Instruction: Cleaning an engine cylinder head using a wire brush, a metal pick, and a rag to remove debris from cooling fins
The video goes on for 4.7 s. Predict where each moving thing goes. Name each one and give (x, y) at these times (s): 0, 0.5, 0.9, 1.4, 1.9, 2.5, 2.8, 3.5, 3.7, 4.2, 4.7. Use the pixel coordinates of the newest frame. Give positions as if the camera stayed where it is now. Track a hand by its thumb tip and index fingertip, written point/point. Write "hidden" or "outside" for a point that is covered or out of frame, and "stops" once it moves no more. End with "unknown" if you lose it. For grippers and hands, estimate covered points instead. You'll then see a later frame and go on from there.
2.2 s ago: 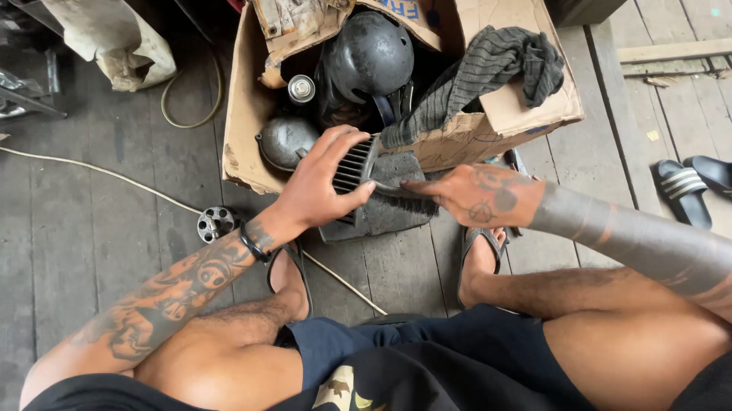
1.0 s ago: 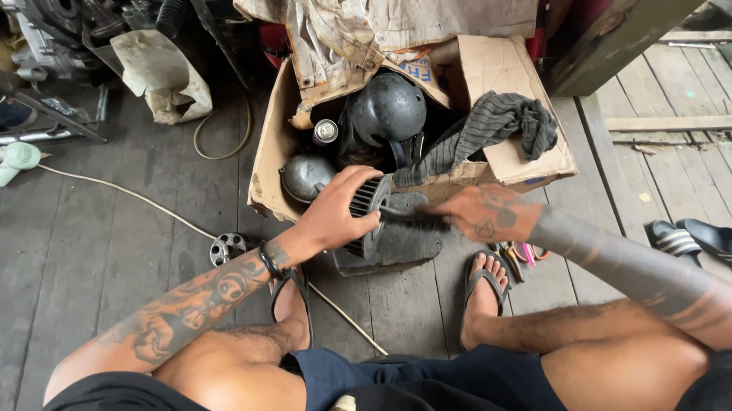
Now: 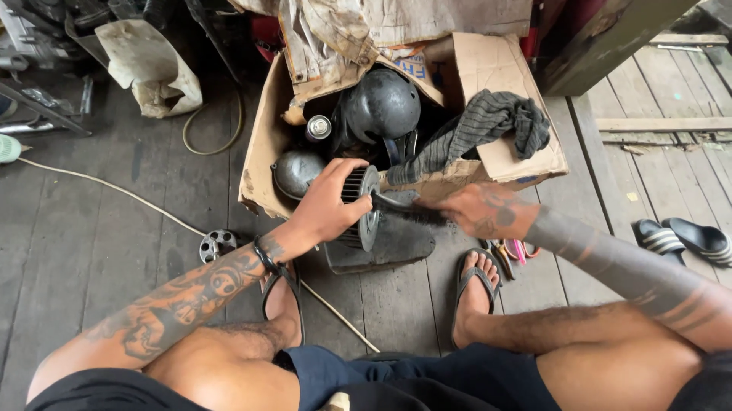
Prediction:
black wire brush: (414, 210) (412, 209) (413, 217) (414, 215) (413, 223) (423, 211) (412, 219) (411, 222) (416, 215) (416, 220) (410, 227)
right hand: (450, 216)/(446, 220) (444, 211)/(434, 211) (446, 215)/(430, 211) (449, 211)/(431, 211) (453, 220)/(434, 221) (461, 212)/(439, 210) (450, 222)/(417, 213) (444, 221)/(423, 220) (448, 220)/(446, 226) (452, 218)/(434, 214) (429, 226)/(425, 231)

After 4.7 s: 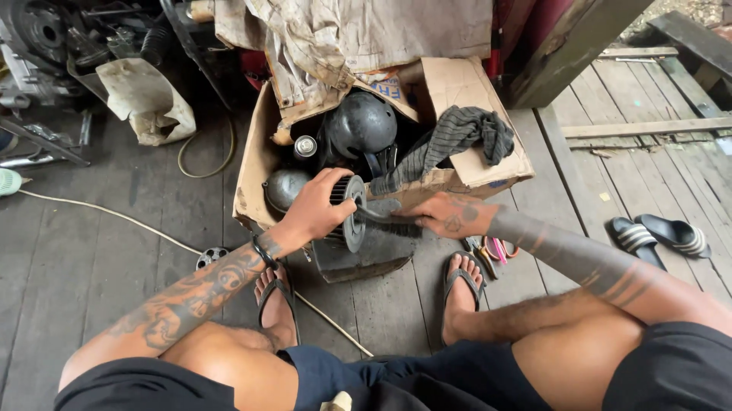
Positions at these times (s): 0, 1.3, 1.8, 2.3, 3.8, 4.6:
black wire brush: (393, 224) (400, 219) (399, 212) (400, 215) (403, 223) (445, 208)
left hand: (350, 204)/(354, 174) (348, 203)/(352, 168) (351, 203)/(354, 169) (353, 205)/(355, 170) (358, 210)/(356, 174) (341, 210)/(337, 185)
right hand: (410, 222)/(407, 226) (436, 217)/(413, 215) (430, 210)/(407, 206) (425, 209)/(412, 210) (435, 219)/(423, 223) (481, 207)/(458, 206)

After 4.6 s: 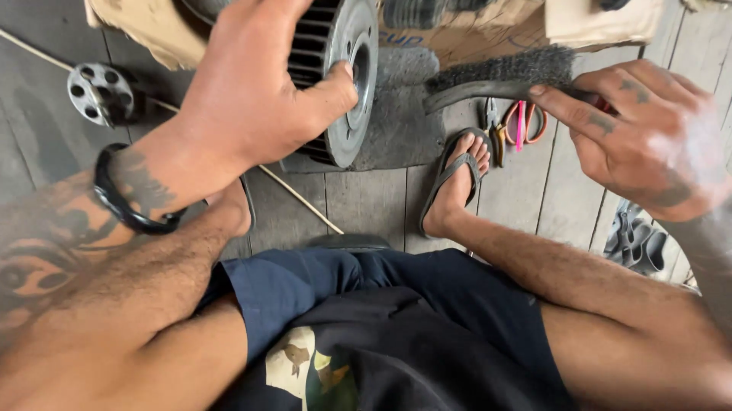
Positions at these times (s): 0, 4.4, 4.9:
black wire brush: (515, 82) (498, 96) (484, 92)
right hand: (578, 99)/(541, 87) (526, 111)/(502, 101) (515, 102)/(496, 97)

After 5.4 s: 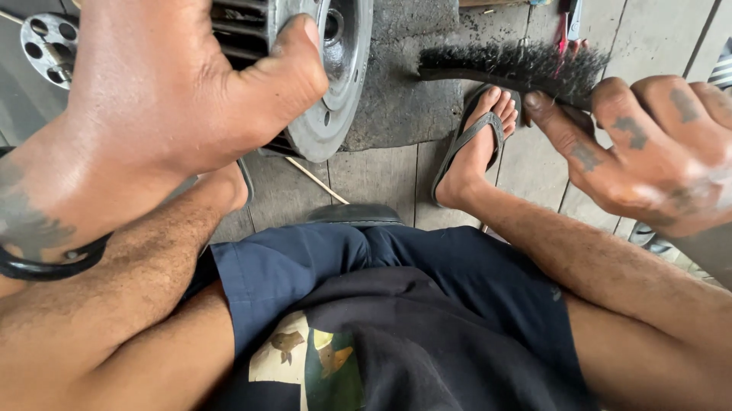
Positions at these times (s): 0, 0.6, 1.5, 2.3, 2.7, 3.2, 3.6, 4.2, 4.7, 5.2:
round finned metal engine part: (303, 57) (310, 60) (307, 57) (311, 64) (311, 61) (314, 60) (318, 59) (332, 55) (336, 57) (341, 55)
black wire brush: (524, 73) (539, 85) (553, 74) (537, 101) (521, 86) (509, 111) (525, 99) (442, 71) (462, 56) (463, 55)
left hand: (241, 29)/(226, 5) (268, 75)/(256, 57) (269, 90)/(258, 73) (268, 87)/(256, 70) (266, 82)/(254, 65) unknown
right hand: (577, 91)/(537, 85) (599, 111)/(554, 98) (619, 108)/(562, 85) (591, 115)/(546, 112) (582, 111)/(533, 99) (556, 112)/(530, 109) (583, 112)/(541, 109) (522, 113)/(486, 61) (551, 69)/(501, 51) (535, 62)/(507, 44)

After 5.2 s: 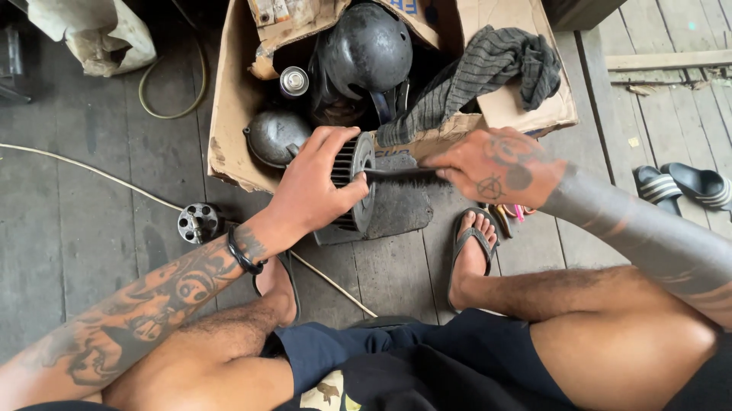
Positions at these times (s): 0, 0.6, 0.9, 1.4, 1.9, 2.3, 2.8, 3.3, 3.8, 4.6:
right hand: (444, 171)/(436, 168) (439, 178)/(436, 176) (441, 175)/(437, 173) (442, 176)/(438, 175) (444, 176)/(440, 177) stops

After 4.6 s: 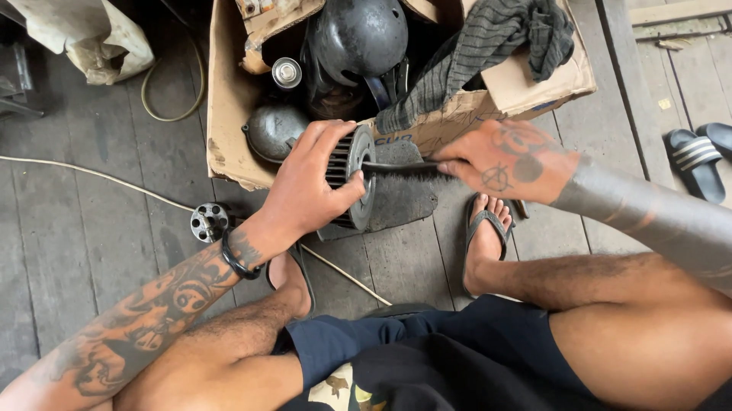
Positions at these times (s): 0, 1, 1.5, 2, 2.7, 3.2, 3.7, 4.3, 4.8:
black wire brush: (414, 170) (412, 178) (409, 183) (410, 181) (411, 171) (412, 185) (410, 185) (410, 164) (406, 160)
right hand: (446, 162)/(443, 167) (444, 167)/(441, 168) (440, 173)/(439, 172) (444, 166)/(439, 163) (446, 162)/(438, 159) (443, 175)/(437, 174) (439, 178)/(432, 178) (448, 168)/(438, 164) (451, 165)/(434, 156)

